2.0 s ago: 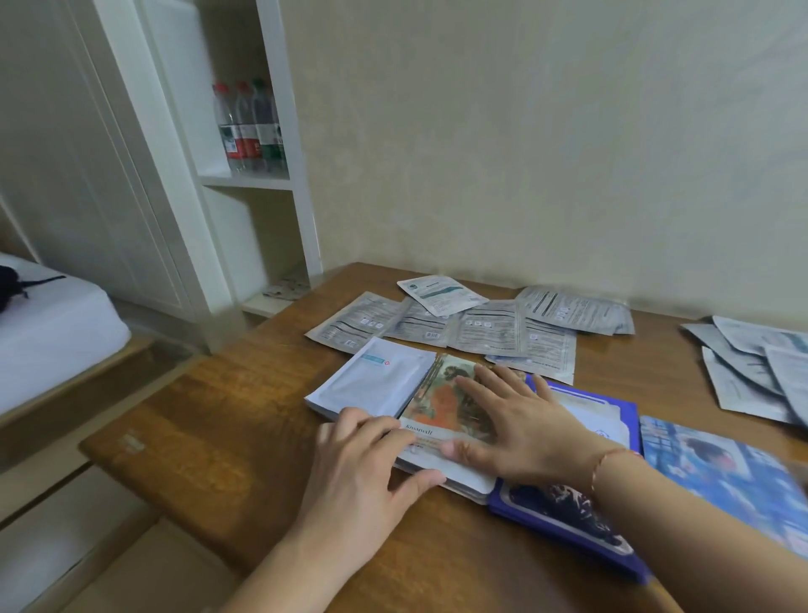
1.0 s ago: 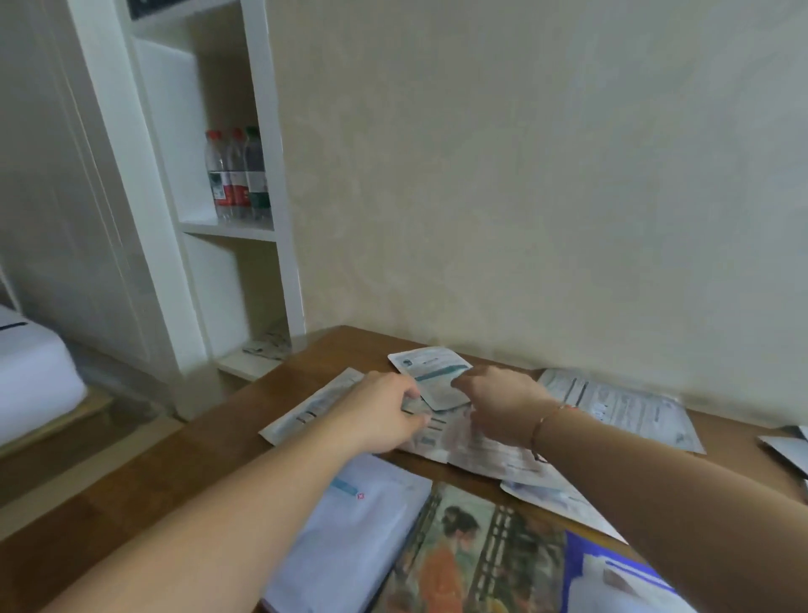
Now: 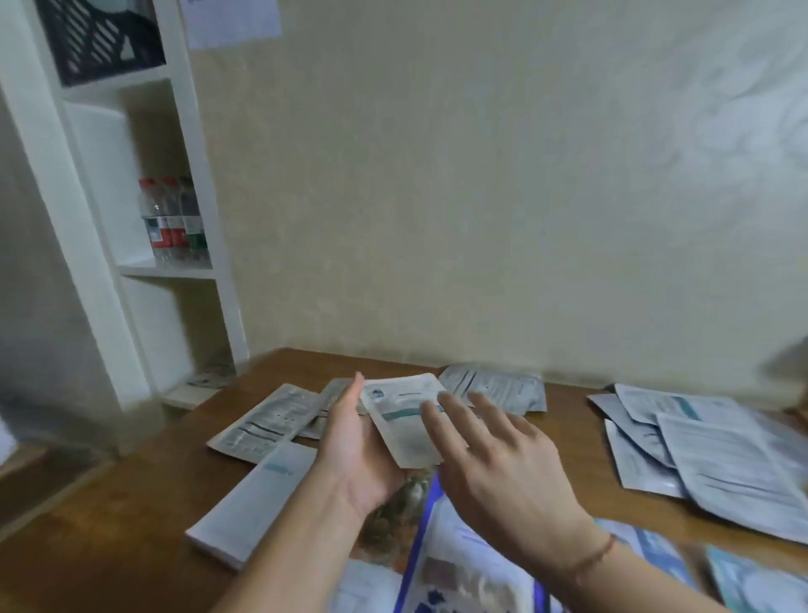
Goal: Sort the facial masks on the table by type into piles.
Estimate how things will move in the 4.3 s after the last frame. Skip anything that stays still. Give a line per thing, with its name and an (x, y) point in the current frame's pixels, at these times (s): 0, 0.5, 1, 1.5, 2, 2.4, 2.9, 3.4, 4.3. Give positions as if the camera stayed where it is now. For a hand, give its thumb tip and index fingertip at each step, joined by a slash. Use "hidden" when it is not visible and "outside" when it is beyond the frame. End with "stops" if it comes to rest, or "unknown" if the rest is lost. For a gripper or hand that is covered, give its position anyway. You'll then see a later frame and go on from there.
green illustrated mask packet: (407, 417) (693, 503) outside outside outside stops
green illustrated mask packet: (682, 408) (682, 408) (682, 408) (682, 408) (682, 408) (682, 408) (682, 408) (660, 422) (641, 407)
silver bird's nest mask packet: (735, 474) (735, 474) (735, 474) (735, 474) (735, 474) (732, 473) outside stops
silver foil mask packet: (631, 427) (631, 427) (631, 427) (631, 427) (631, 427) (631, 427) (591, 416) (543, 410) (543, 410)
left hand: (362, 372)/(431, 384) (624, 457)/(621, 433) (772, 574)/(750, 524) (751, 578)/(740, 563) (718, 496)/(704, 468) (688, 473)/(670, 439) (643, 470)/(637, 437) (620, 473)/(613, 470) (654, 379)/(647, 374)
right hand: (461, 442)/(440, 405) outside outside outside outside (740, 512)/(741, 518) (695, 439)/(701, 418) (703, 441)/(701, 441) (742, 426)/(737, 407)

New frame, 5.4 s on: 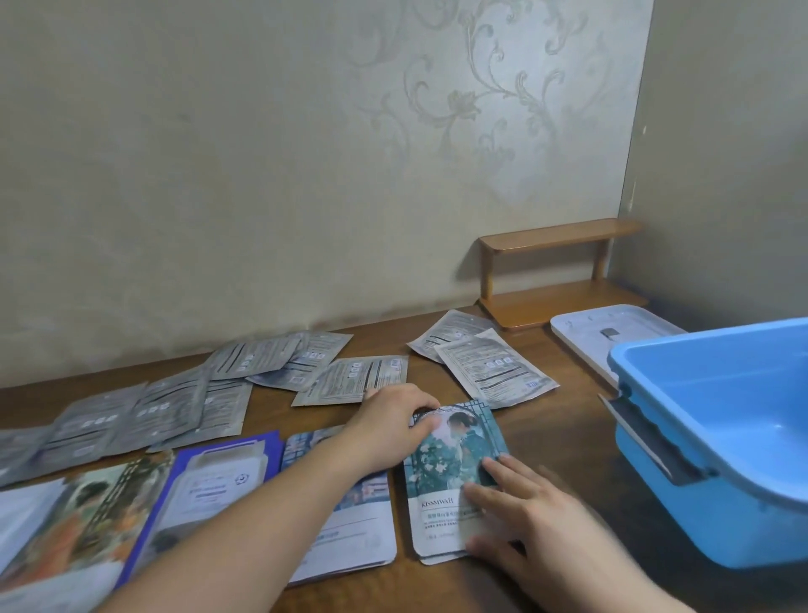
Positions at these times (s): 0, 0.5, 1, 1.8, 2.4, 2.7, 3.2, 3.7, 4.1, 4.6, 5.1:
green illustrated mask packet: (454, 474) (440, 486) stops
silver bird's nest mask packet: (353, 379) (360, 376) (339, 335) outside outside outside outside outside stops
silver bird's nest mask packet: (19, 452) (19, 452) (19, 452) (19, 452) (19, 452) (19, 452) (19, 452) outside outside outside outside
left hand: (440, 410)/(441, 401) (390, 397)/(380, 369) (332, 321)/(334, 341) outside outside outside outside outside outside outside outside
right hand: (457, 513)/(457, 514) (449, 501)/(452, 449) (401, 428)/(422, 375) (211, 553)/(209, 542) outside outside outside outside outside outside outside

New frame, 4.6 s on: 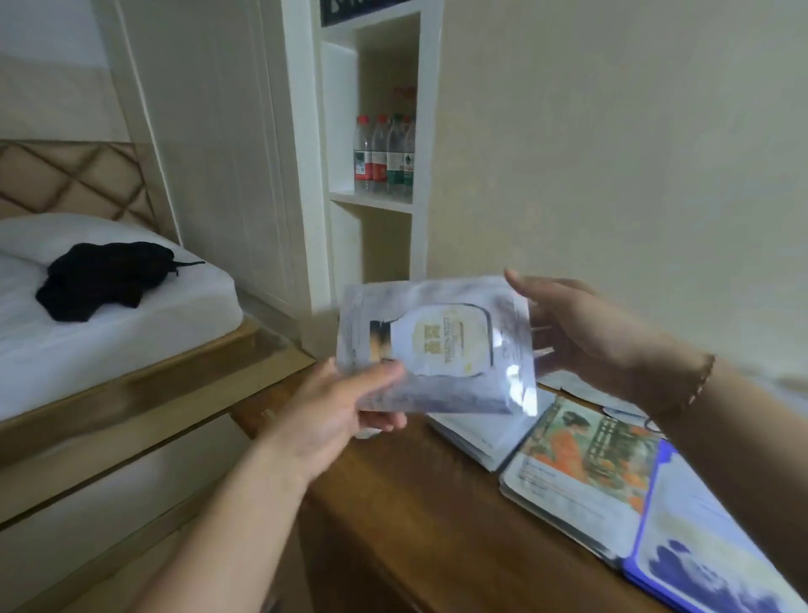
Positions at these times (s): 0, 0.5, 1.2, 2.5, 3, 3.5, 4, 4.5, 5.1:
silver bird's nest mask packet: (436, 345) (516, 350) (375, 391) (394, 398) (394, 398) (394, 398) (377, 388) (375, 366) outside
left hand: (416, 365)/(416, 359) (473, 386)/(475, 369) (333, 381)/(329, 369) outside/(779, 589) (717, 602)/(729, 559) (490, 381)/(480, 341) (378, 433)/(366, 398) (376, 434)/(364, 394) outside
right hand: (497, 281)/(483, 309) (533, 341)/(528, 337) (419, 377)/(423, 360) outside outside outside/(798, 531) (405, 341)/(421, 359) (407, 337)/(412, 344) outside

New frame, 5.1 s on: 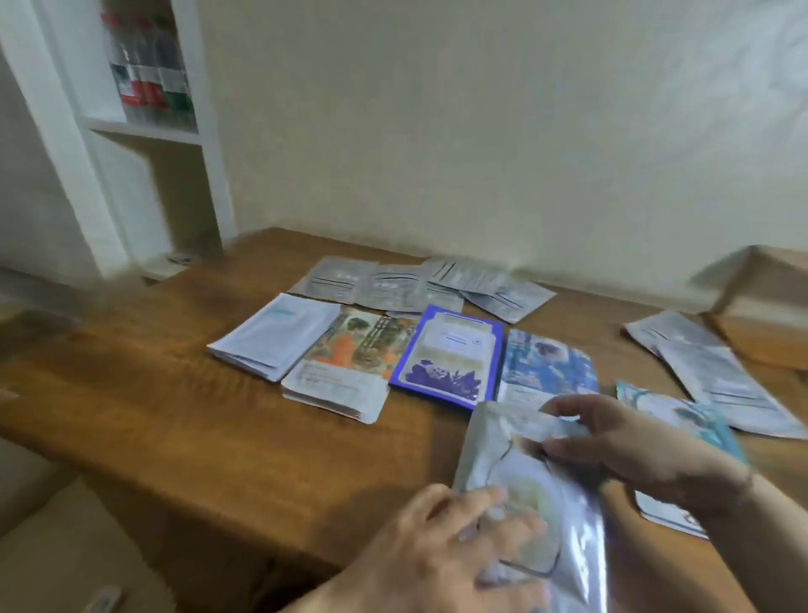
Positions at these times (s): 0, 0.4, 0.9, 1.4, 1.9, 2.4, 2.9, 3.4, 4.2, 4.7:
silver bird's nest mask packet: (530, 506) (532, 532) (553, 542) (553, 542) (553, 542) (553, 542) (553, 542) (553, 542) (553, 542) hidden
silver bird's nest mask packet: (335, 279) (335, 279) (335, 279) (335, 279) (335, 279) (335, 279) (327, 266) (318, 263) (582, 446) (542, 524)
left hand: (520, 583)/(550, 586) outside/(500, 594) outside/(511, 555) outside/(532, 538) (450, 533)/(463, 523) (325, 275)/(324, 266) (297, 267)/(308, 257) (276, 248)/(341, 245) (572, 428)/(567, 376) outside/(535, 498)
right hand: (531, 454)/(536, 443) (539, 438)/(540, 429) (576, 502)/(579, 467) (595, 549)/(598, 544) (546, 511)/(520, 461) (360, 290)/(360, 272) (327, 281)/(326, 279) (342, 282)/(345, 287) (607, 394)/(626, 329) (576, 484)/(595, 460)

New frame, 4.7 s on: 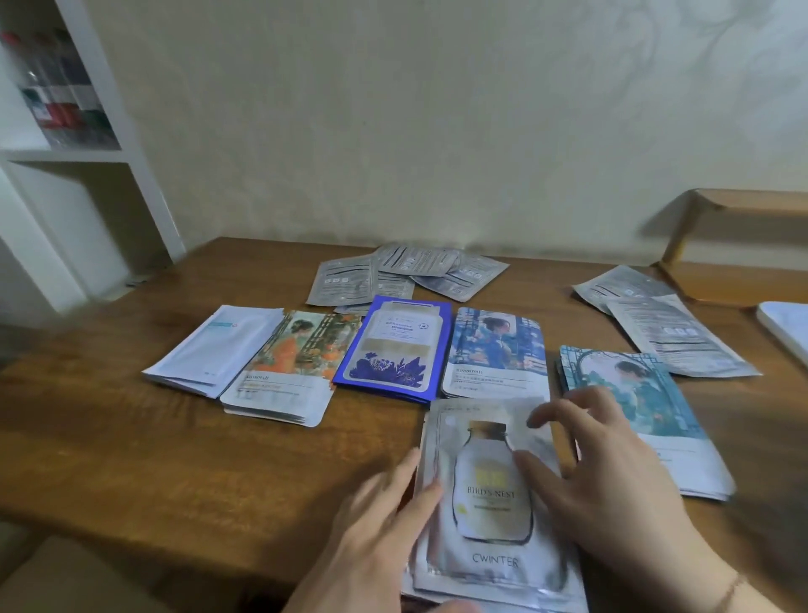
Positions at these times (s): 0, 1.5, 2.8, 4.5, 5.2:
silver bird's nest mask packet: (492, 499) (484, 457) (484, 457) hidden hidden
silver bird's nest mask packet: (679, 336) (679, 336) (691, 242) (462, 395) (462, 395)
left hand: outside/(467, 478) (522, 318)/(508, 294) (643, 265)/(643, 282) (416, 375)/(412, 307) (342, 305)/(337, 284)
right hand: (513, 457)/(528, 430) (602, 316)/(632, 293) (687, 246)/(668, 233) (453, 332)/(453, 322) (360, 271)/(368, 271)

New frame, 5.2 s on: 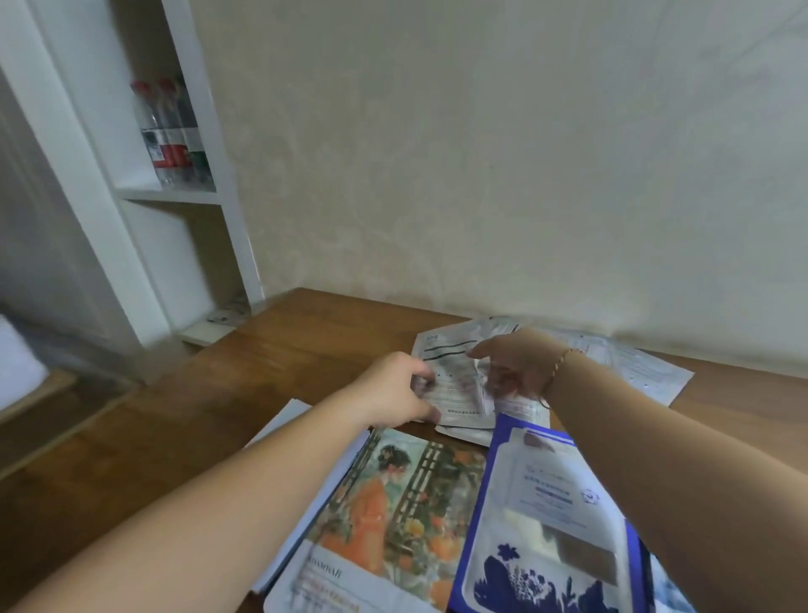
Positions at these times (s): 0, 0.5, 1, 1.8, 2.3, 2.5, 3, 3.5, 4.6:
silver bird's nest mask packet: (454, 373) (445, 311) outside outside hidden hidden hidden hidden hidden
silver bird's nest mask packet: (574, 345) (574, 345) (574, 345) (574, 345) (574, 345) (574, 345) (574, 345) (570, 353) (551, 358)
left hand: (446, 415)/(438, 378) (346, 335)/(449, 375) outside outside unknown
right hand: (472, 364)/(484, 367) (507, 329)/(486, 325) outside outside outside outside outside (639, 358)/(627, 364) (686, 446)/(621, 341)

